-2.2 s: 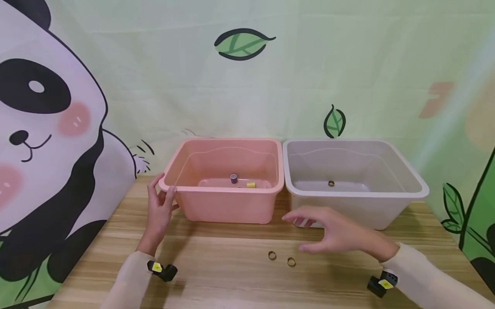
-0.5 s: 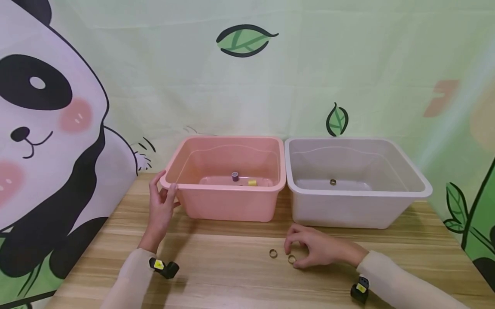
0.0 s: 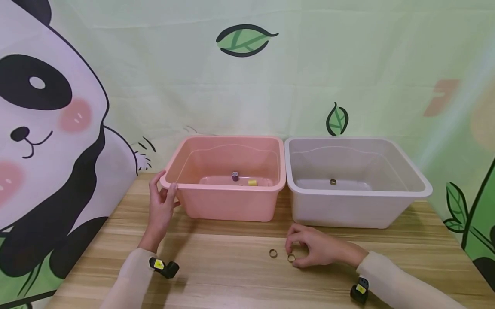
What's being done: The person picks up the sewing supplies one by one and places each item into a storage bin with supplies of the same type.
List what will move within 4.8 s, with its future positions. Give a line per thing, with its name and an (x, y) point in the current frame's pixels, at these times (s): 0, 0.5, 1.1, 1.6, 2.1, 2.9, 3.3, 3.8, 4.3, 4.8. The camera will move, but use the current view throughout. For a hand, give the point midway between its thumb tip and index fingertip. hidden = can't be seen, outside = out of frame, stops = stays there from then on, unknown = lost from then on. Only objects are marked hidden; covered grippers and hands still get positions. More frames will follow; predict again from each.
gold ring thimble: (292, 258) (292, 258) (292, 255) (292, 255) (292, 255) (294, 251) (294, 247) (295, 238) (298, 221) (305, 197)
right hand: (284, 251) (284, 251) (286, 249) (287, 249) (287, 248) (287, 245) (288, 241) (288, 233) (290, 217) (296, 195)

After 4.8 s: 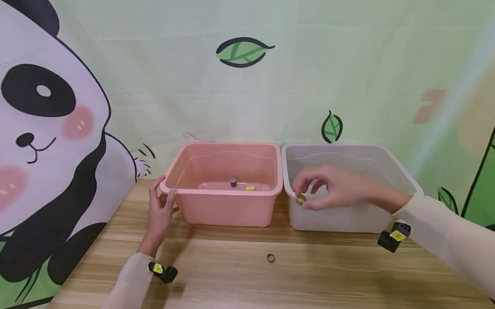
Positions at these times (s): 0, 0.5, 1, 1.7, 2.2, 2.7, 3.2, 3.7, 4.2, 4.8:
gold ring thimble: (301, 200) (307, 180) (315, 169) (324, 159) (327, 156) (329, 155) (332, 154) (334, 155) hidden hidden
right hand: (292, 198) (298, 181) (306, 171) (315, 161) (317, 158) (320, 157) (322, 157) (322, 157) (320, 153) (319, 152)

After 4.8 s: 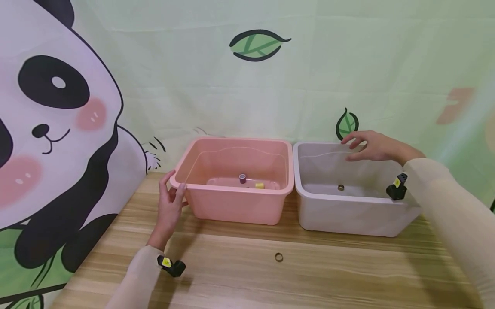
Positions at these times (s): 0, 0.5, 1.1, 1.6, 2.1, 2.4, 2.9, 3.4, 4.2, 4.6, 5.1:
right hand: (333, 152) (332, 147) (334, 147) (332, 149) (329, 156) (325, 161) (315, 168) (309, 177) (290, 203) (284, 213) (276, 225)

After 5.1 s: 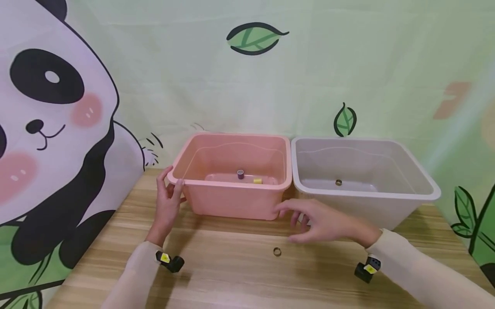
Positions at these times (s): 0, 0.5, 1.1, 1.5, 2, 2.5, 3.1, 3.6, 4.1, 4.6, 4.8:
right hand: (274, 220) (270, 227) (269, 236) (270, 242) (272, 246) (273, 246) (273, 246) (273, 245) (273, 244) (276, 239) (276, 238)

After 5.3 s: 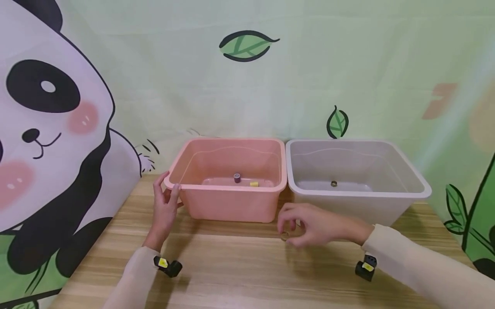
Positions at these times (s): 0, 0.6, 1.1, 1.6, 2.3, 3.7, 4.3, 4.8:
gold ring thimble: (284, 237) (285, 234) (287, 225) (290, 215) (292, 197) (314, 154) (325, 147) (333, 146)
right hand: (278, 231) (279, 229) (280, 222) (282, 213) (285, 196) (305, 157) (315, 150) (322, 149)

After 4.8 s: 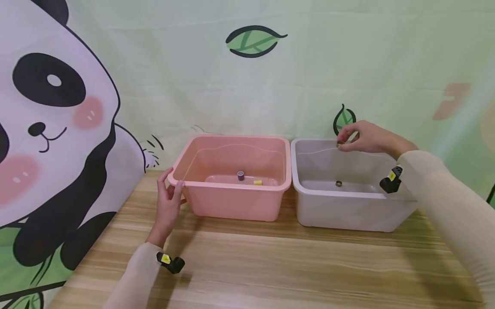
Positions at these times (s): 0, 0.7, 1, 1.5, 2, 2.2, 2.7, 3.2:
gold ring thimble: (340, 145) (342, 144) (342, 145) (344, 148) (335, 182) stops

